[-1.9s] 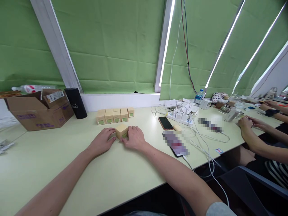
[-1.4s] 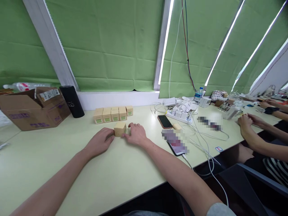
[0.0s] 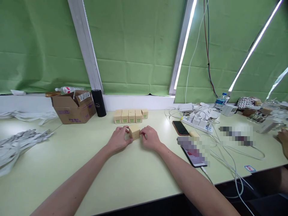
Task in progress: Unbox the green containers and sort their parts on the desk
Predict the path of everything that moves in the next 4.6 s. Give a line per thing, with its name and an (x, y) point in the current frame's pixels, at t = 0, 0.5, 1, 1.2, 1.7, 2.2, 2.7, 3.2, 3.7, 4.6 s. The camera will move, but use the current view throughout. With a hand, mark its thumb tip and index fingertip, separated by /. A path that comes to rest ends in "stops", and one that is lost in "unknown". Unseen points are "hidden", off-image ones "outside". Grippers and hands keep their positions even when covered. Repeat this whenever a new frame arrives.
left hand: (132, 139)/(130, 130) (134, 136)/(133, 129) (134, 136)/(135, 132) (134, 135)/(135, 133) (135, 135)/(136, 134) (135, 136)/(136, 132) (133, 135)/(133, 127) (133, 135)/(136, 128) (133, 136)/(135, 123) (132, 136)/(134, 123)
right hand: (144, 136)/(140, 136) (141, 133)/(140, 127) (139, 136)/(138, 125) (139, 137)/(138, 125) (140, 136)/(139, 126) (140, 136)/(140, 126) (145, 126)/(149, 120) (151, 126)/(148, 121) (150, 132)/(142, 124) (141, 133)/(139, 128)

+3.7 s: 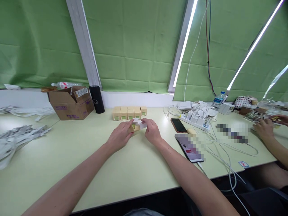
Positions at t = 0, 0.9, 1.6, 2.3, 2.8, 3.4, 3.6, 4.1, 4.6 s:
small tan carton with green label: (136, 126) (133, 126) (133, 126) (134, 126) (132, 121) (123, 119) (125, 119) (127, 120) (131, 122)
green container base: hidden (133, 127) (134, 127) (136, 127) (144, 124) (144, 127) (141, 130) stops
clear plastic cover: hidden hidden hidden hidden (142, 125) (143, 131) (141, 134) (140, 134) hidden
left hand: (132, 132)/(134, 120) (131, 132)/(133, 119) (131, 132)/(134, 121) (129, 131)/(136, 121) (126, 128)/(129, 116) (120, 119)/(119, 115) (120, 120)/(122, 117) (122, 120)/(125, 117) (127, 120)/(125, 114)
right hand: (149, 128)/(140, 121) (139, 130)/(137, 125) (138, 130)/(136, 127) (140, 125)/(141, 127) (147, 119)/(148, 122) (146, 124)/(146, 126) (143, 126)/(143, 128) (141, 124)/(140, 122) (135, 121)/(134, 121)

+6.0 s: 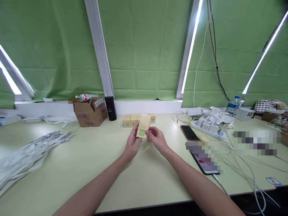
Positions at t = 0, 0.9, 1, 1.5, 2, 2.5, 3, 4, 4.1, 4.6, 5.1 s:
small tan carton with green label: (144, 126) (146, 126) (147, 127) (147, 128) (147, 130) (148, 131) (144, 131) (116, 133) (116, 134) (116, 133) hidden
left hand: (142, 136)/(140, 124) (142, 136)/(141, 127) (140, 135)/(141, 128) (148, 140)/(142, 128) (141, 132)/(141, 132) (143, 134)/(140, 135) (135, 135)/(137, 134) (111, 133)/(108, 132) (111, 134)/(108, 131) (110, 131)/(107, 131) (128, 129)/(130, 127)
right hand: (146, 131)/(147, 131) (148, 129)/(145, 131) (149, 129)/(146, 131) (150, 129)/(146, 131) (147, 133)/(148, 131) (148, 133)/(148, 131) (139, 151)/(141, 152) (140, 153)/(140, 155) (140, 153)/(140, 155) (140, 153)/(140, 155) (157, 138)/(156, 129)

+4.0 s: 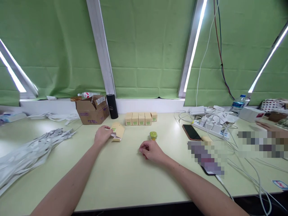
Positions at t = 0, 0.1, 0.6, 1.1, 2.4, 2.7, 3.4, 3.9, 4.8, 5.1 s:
green container base: (153, 135) (153, 135) (153, 135) (153, 135) (146, 133) (144, 134) (146, 132) (143, 136) (132, 129) (134, 130)
clear plastic cover: (153, 139) (153, 139) (153, 139) (153, 139) (146, 137) (148, 133) (146, 135) (146, 139) (147, 134) (156, 127)
left hand: (112, 131)/(110, 130) (112, 132)/(109, 129) (111, 129)/(109, 129) (129, 128)/(131, 125) (142, 133)/(143, 130) (147, 138)/(144, 127) (144, 133)/(141, 128) (142, 132)/(143, 136) (132, 129)/(131, 130) (133, 130)/(133, 131)
right hand: (141, 152)/(141, 154) (141, 152)/(141, 154) (141, 152)/(141, 154) (158, 136)/(157, 128) (149, 135)/(147, 132) (145, 139)/(149, 129) (145, 137)/(147, 131) (146, 136)/(144, 137) (147, 139)/(150, 131) (157, 128)/(157, 123)

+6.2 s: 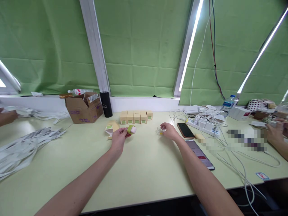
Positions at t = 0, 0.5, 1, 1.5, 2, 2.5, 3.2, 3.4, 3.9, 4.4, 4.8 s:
green container base: (130, 130) (132, 132) (135, 136) (137, 135) (140, 131) (146, 129) (143, 130) (140, 131) (139, 130) (139, 131) hidden
small white inner pot: (133, 129) (136, 131) (139, 136) (140, 135) (144, 131) (145, 131) (146, 131) (144, 133) (142, 133) stops
left hand: (129, 127)/(129, 130) (133, 130)/(132, 131) (137, 136)/(136, 136) (136, 130)/(134, 130) (135, 131)/(135, 125) (134, 131)/(134, 128) (137, 131)/(136, 129) (140, 134)/(137, 127) (139, 134)/(140, 127) (140, 134)/(141, 130) (138, 133)/(143, 131)
right hand: (165, 134)/(160, 127) (148, 134)/(142, 125) (141, 140)/(136, 133) (140, 139)/(138, 132) (144, 135)/(143, 127) (149, 127)/(147, 130) (142, 135)/(144, 128) (143, 137)/(142, 130) (145, 135)/(141, 130) (142, 136)/(139, 131) (143, 136)/(138, 131)

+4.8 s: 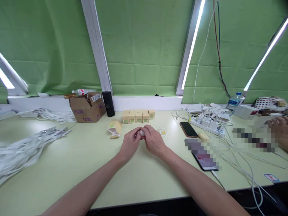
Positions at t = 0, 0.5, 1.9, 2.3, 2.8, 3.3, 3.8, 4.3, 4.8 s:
small white inner pot: (142, 133) (141, 132) (145, 132) (148, 128) (153, 125) (153, 125) (157, 124) (154, 130) (154, 131)
left hand: (140, 132)/(145, 130) (139, 131)/(144, 131) (143, 135)/(143, 128) (144, 134)/(142, 130) (140, 131)/(138, 126) stops
right hand: (145, 135)/(140, 130) (145, 136)/(140, 130) (145, 134)/(144, 129) (149, 128)/(148, 126) (156, 122)/(153, 124) (151, 127)/(152, 120) (158, 128)/(155, 122) (158, 133)/(153, 132) (158, 132)/(153, 126)

